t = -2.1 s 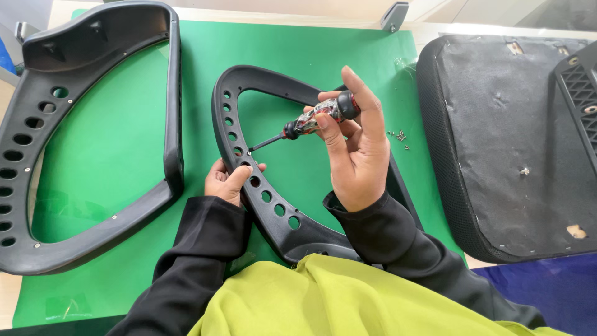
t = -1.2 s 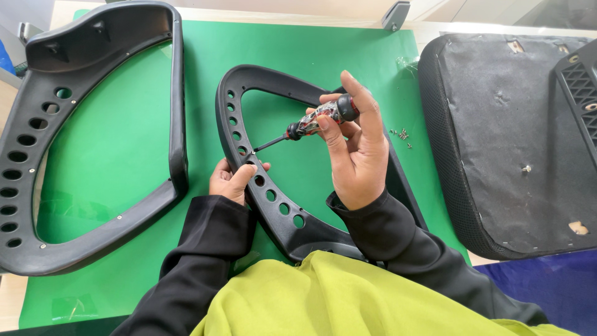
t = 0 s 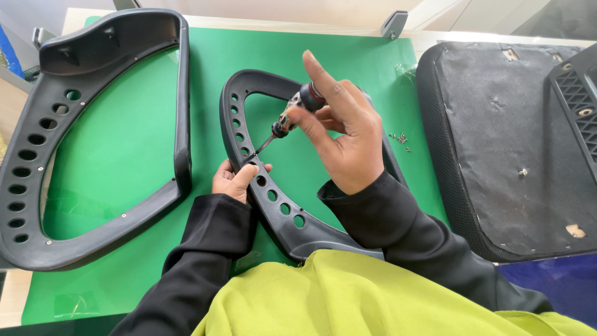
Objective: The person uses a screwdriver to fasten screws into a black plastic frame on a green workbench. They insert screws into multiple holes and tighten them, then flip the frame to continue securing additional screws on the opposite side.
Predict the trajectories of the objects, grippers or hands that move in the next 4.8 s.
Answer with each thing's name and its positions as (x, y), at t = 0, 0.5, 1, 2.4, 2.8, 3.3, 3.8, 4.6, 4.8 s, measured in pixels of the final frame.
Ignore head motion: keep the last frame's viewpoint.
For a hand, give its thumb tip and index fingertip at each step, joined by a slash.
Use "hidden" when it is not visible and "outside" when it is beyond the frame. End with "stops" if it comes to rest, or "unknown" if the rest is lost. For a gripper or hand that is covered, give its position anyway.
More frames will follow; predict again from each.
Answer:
red and black screwdriver: (287, 119) (295, 119) (291, 118) (280, 117) (282, 109) (283, 113) (287, 109) (275, 124) (281, 124)
left hand: (254, 167)/(251, 156) (254, 168)/(252, 158) (253, 168)/(252, 158) (254, 168)/(252, 158) (255, 168)/(252, 157) (255, 166)/(253, 157) (254, 167)/(251, 156) (238, 150)/(251, 162) (240, 149)/(252, 163)
right hand: (293, 116)/(310, 56) (310, 100)/(313, 53) (316, 100)/(320, 55) (288, 100)/(279, 66) (297, 88)/(288, 39) (300, 96)/(295, 53) (308, 88)/(315, 33) (279, 106)/(269, 66) (278, 100)/(277, 51)

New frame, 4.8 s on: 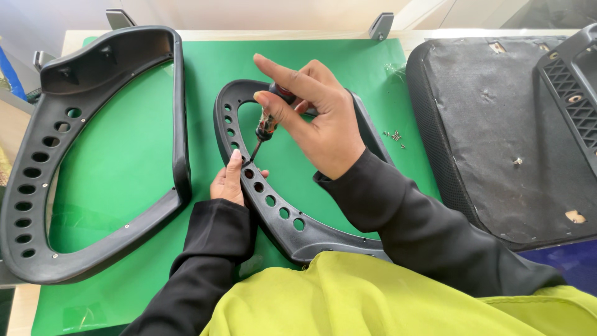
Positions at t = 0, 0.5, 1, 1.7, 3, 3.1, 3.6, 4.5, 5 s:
red and black screwdriver: (267, 123) (268, 125) (272, 122) (272, 125) (283, 116) (282, 118) (276, 119) (277, 120) (286, 117)
small silver screw: (251, 161) (250, 161) (240, 161) (253, 158) (254, 150) (254, 149) (246, 151) (267, 156) (271, 158)
right hand: (262, 101)/(257, 54) (270, 112)/(269, 69) (289, 104)/(291, 64) (282, 113)/(289, 76) (299, 89)/(298, 51) (306, 95)/(305, 54) (294, 99)/(288, 60) (288, 105)/(278, 69) (307, 108)/(306, 56)

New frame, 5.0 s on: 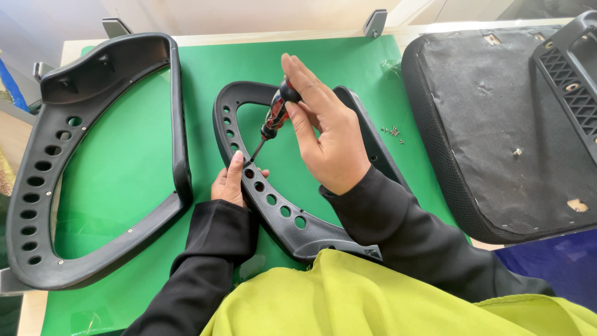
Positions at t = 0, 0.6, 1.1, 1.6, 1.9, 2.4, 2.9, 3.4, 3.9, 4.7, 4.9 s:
black plastic armrest frame: (245, 164) (247, 164) (247, 164) (246, 161) (245, 159) (231, 140) (228, 143) stops
red and black screwdriver: (273, 119) (257, 129) (245, 128) (274, 124) (343, 115) (430, 195) (396, 200) (394, 192) (393, 164) (372, 140) (372, 140)
small silver screw: (252, 161) (244, 161) (239, 158) (244, 152) (229, 134) stops
left hand: (237, 155)/(248, 166) (238, 155)/(248, 163) (238, 155)/(248, 164) (236, 157)/(246, 161) (233, 160)/(247, 160) (165, 171)/(218, 150) (223, 155)/(229, 151) (247, 164)/(238, 162) (248, 167)/(240, 165) stops
right hand: (294, 109)/(288, 58) (258, 114)/(271, 60) (262, 119)/(265, 70) (294, 120)/(301, 83) (398, 99)/(404, 76) (402, 177)/(413, 185) (366, 193)/(376, 179) (368, 188)/(374, 181) (381, 152)/(393, 147) (385, 132)/(389, 123) (382, 130)/(385, 124)

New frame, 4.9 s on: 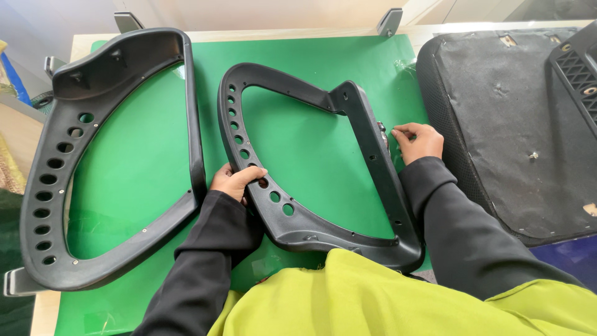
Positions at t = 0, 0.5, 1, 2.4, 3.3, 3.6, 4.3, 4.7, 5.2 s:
black plastic armrest frame: (242, 147) (240, 150) (239, 149) (254, 146) stops
small silver screw: (394, 130) (409, 105) (290, 192) (298, 177) (287, 188) stops
left hand: (260, 170)/(254, 167) (257, 166)/(252, 167) (254, 164)/(250, 165) (279, 198)/(269, 184) stops
right hand: (394, 133)/(398, 127) (412, 112)/(410, 107) (296, 194)/(292, 192) (303, 181)/(299, 179) (291, 188)/(294, 185) (292, 188)/(293, 185) (292, 189)/(291, 186) (290, 194)/(288, 188) (291, 195)/(289, 187)

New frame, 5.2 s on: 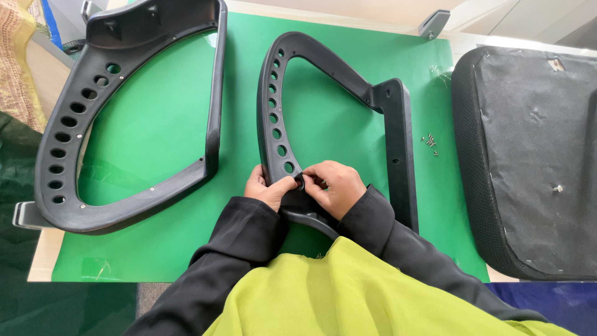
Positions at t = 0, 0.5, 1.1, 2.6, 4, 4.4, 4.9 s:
small silver screw: (302, 174) (307, 173) (308, 170) (308, 172) (320, 159) (323, 161) (314, 169)
right hand: (306, 181)/(305, 172) (309, 179)/(308, 171) (312, 176)/(310, 169) (316, 186)/(310, 171) (330, 170)/(321, 157) (332, 168)/(324, 160) (319, 171)/(324, 155)

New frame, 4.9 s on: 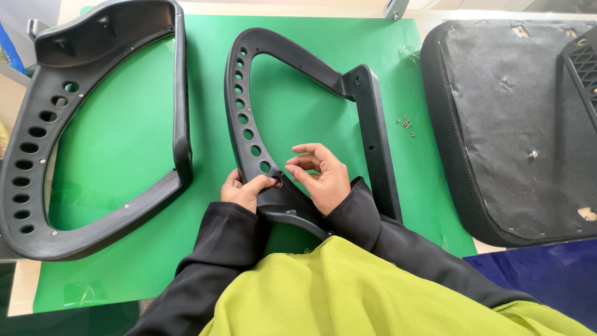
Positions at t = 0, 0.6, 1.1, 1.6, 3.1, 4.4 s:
right hand: (291, 168)/(295, 151) (289, 171)/(292, 159) (287, 172)/(288, 159) (292, 172)/(293, 161) (301, 174)/(314, 163) (290, 175)/(291, 168)

